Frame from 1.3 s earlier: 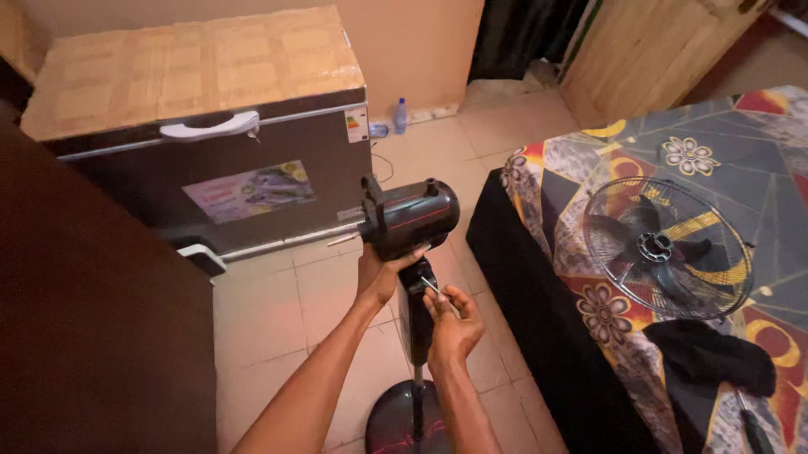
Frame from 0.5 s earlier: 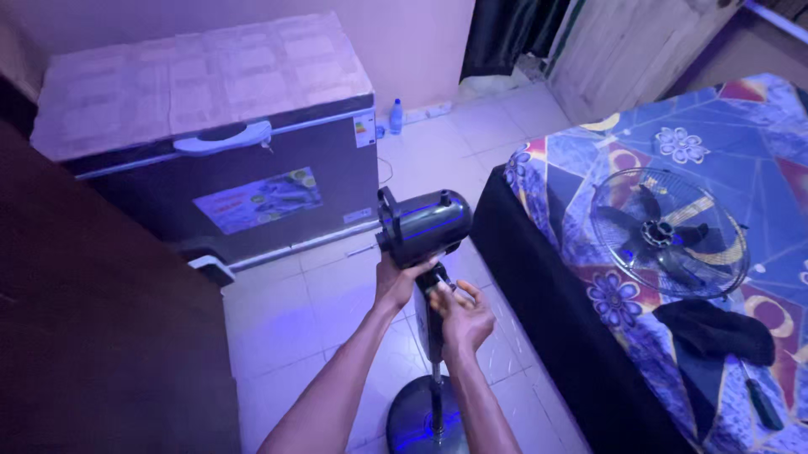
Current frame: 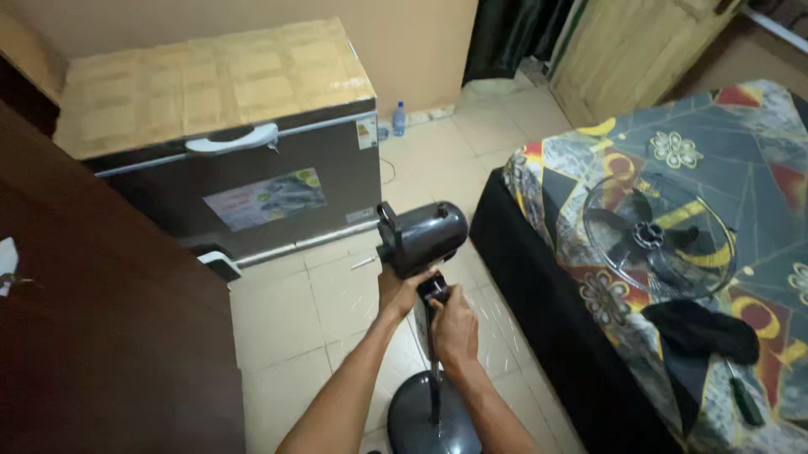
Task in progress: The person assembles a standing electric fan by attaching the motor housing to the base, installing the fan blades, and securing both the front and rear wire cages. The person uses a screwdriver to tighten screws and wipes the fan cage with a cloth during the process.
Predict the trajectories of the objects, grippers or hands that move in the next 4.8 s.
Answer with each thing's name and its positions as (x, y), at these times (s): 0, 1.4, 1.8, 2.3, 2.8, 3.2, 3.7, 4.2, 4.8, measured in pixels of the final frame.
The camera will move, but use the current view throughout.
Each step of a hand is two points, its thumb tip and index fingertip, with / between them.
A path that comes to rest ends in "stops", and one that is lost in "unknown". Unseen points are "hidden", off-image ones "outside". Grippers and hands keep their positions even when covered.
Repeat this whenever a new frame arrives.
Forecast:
black standing fan body with motor and round base: (423, 247) (420, 256) (419, 258) (417, 259) (421, 256) (426, 258) (422, 264) stops
left hand: (434, 272)/(423, 262) (432, 282)/(425, 271) (429, 283)/(420, 272) (430, 284)/(420, 272) (432, 283)/(421, 276) (438, 284)/(418, 274) (439, 286)/(419, 279) (446, 293)/(422, 284) (451, 282)/(428, 279)
right hand: (436, 297)/(447, 296) (442, 309)/(446, 297) (448, 301)/(450, 306) (439, 299)/(438, 307) (444, 295)/(426, 309) (444, 301)/(447, 316) (441, 312)/(442, 317) (449, 309)/(453, 322) (463, 303)/(466, 294)

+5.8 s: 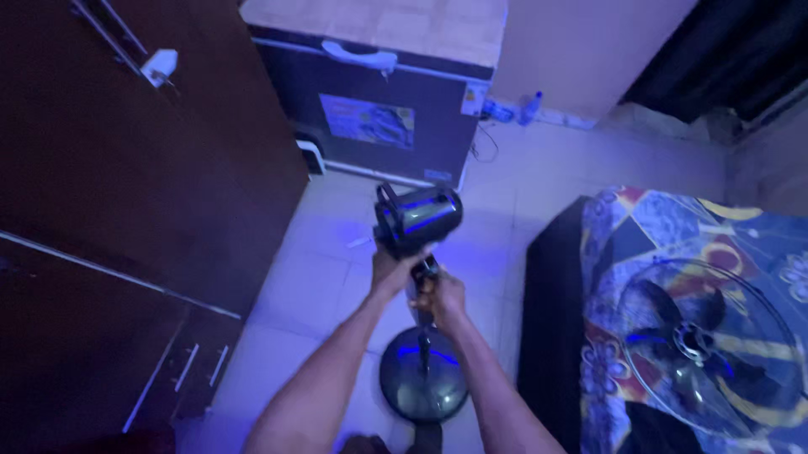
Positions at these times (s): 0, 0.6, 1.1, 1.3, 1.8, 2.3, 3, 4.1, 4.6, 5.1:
black standing fan body with motor and round base: (419, 228) (418, 228) (421, 243) (418, 247) (419, 257) (415, 256) (408, 260) (418, 268) (424, 272) (428, 260)
left hand: (429, 252)/(399, 236) (420, 252)/(401, 237) (415, 266)/(402, 240) (411, 271)/(408, 249) (407, 283)/(405, 262) (401, 279)/(403, 254) (387, 278)/(397, 245) (394, 288)/(405, 260) (400, 292)/(412, 270) (407, 276)/(417, 250)
right hand: (439, 263)/(427, 276) (414, 274)/(422, 280) (410, 282)/(403, 297) (394, 284)/(412, 298) (401, 291)/(407, 303) (403, 293)/(382, 299) (407, 305)/(388, 300) (382, 290)/(385, 303) (394, 299)/(385, 311) (376, 280)/(392, 296)

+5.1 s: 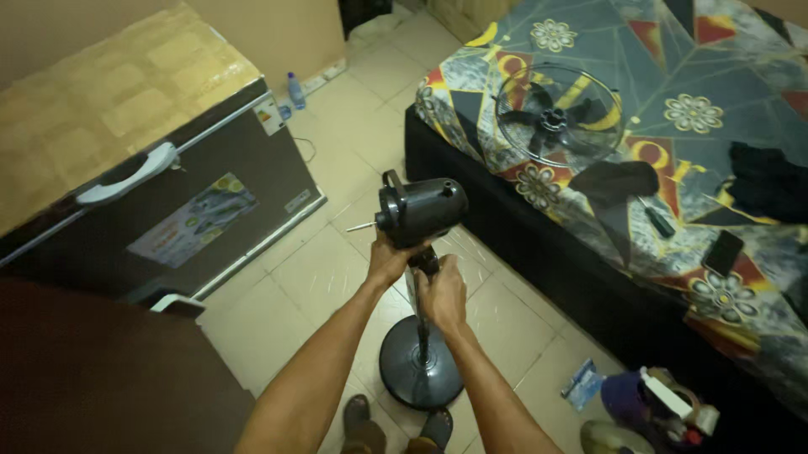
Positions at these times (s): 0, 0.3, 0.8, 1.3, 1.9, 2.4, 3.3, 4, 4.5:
black standing fan body with motor and round base: (422, 221) (412, 212) (415, 216) (424, 215) (415, 217) (431, 239) (469, 257) (458, 247) (456, 257)
left hand: (427, 245)/(403, 227) (416, 236)/(405, 225) (412, 240)/(399, 216) (416, 235)/(408, 208) (397, 233)/(407, 213) (406, 250)/(422, 238) (438, 256)/(462, 248) (428, 243)/(449, 244) (426, 247)/(451, 247)
right hand: (420, 269)/(439, 265) (411, 252)/(415, 258) (418, 252)/(402, 263) (402, 251)/(405, 264) (385, 240)/(394, 251) (423, 275)/(407, 275) (432, 285)/(420, 290) (426, 271)/(415, 254) (425, 271)/(412, 275)

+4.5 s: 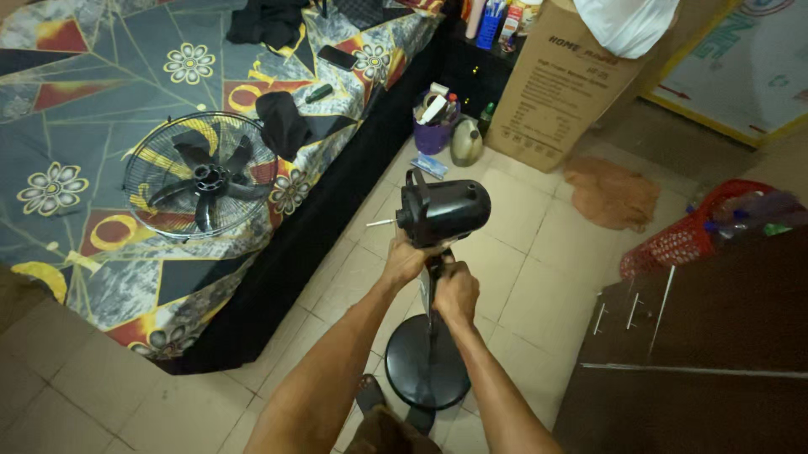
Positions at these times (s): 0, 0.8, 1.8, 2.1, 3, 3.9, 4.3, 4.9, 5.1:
black standing fan body with motor and round base: (443, 219) (436, 225) (448, 227) (451, 234) (447, 244) (445, 256) (460, 278) (503, 315) (499, 314)
left hand: (444, 247)/(424, 233) (428, 251)/(424, 242) (438, 254)/(437, 249) (436, 260)/(433, 239) (430, 263)/(428, 235) (420, 274)/(431, 247) (430, 293)/(445, 267) (472, 316)/(502, 291) (470, 310)/(504, 289)
right hand: (448, 256)/(447, 273) (427, 264)/(433, 275) (429, 265)/(449, 282) (443, 271)/(424, 274) (433, 294)/(420, 288) (406, 278)/(409, 295) (420, 297)/(415, 311) (463, 340)/(453, 347) (455, 344)/(452, 326)

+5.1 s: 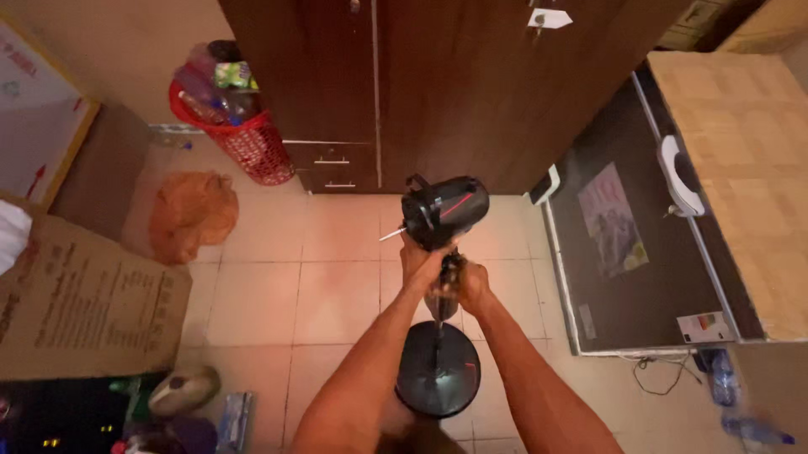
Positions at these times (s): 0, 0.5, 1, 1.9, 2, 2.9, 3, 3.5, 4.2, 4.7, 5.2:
black standing fan body with motor and round base: (443, 219) (453, 211) (454, 201) (473, 209) (474, 208) (478, 232) (475, 235) (477, 241) (470, 248) (462, 248) (464, 254)
left hand: (454, 242)/(414, 226) (458, 235)/(425, 218) (453, 226)/(430, 207) (461, 231)/(450, 204) (461, 230)/(452, 203) (454, 245)/(464, 220) (451, 248)/(461, 220) (448, 249)/(462, 221) (441, 251)/(464, 242) (433, 247)/(458, 234) (432, 253)/(453, 252)
right hand: (461, 256)/(446, 265) (453, 252)/(466, 261) (448, 242)/(456, 256) (457, 241)/(446, 258) (448, 235)/(458, 254) (442, 245)/(446, 263) (449, 251)/(435, 258) (440, 262)/(436, 273) (435, 261)/(421, 268) (431, 283)/(434, 274) (433, 281)/(427, 266)

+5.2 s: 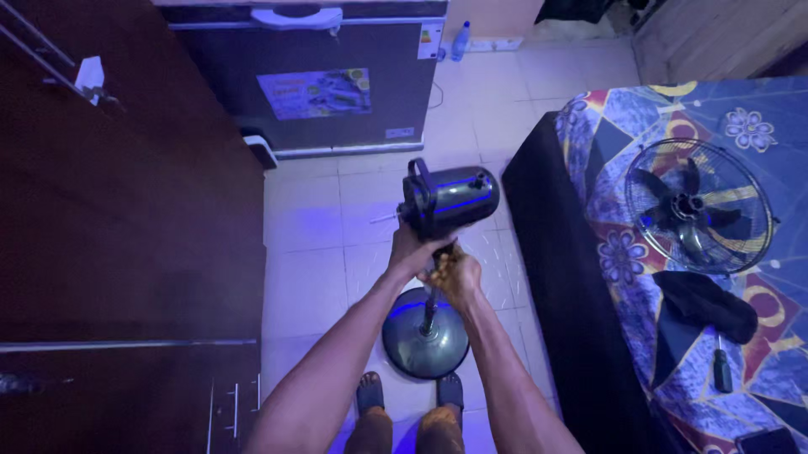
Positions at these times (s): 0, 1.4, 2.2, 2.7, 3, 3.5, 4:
black standing fan body with motor and round base: (448, 208) (501, 231) (513, 215) (507, 192) (500, 188) (498, 195) (504, 213)
left hand: (455, 239)/(436, 222) (484, 245)/(480, 215) (484, 241)/(484, 209) (495, 242)/(490, 212) (482, 228)/(478, 198) (479, 241)/(461, 199) (469, 260)/(451, 213)
right hand: (457, 246)/(442, 252) (570, 235)/(554, 206) (510, 260)/(529, 194) (515, 218)/(513, 154) (513, 224)/(523, 145) (525, 282)/(582, 235) (543, 331)/(562, 295)

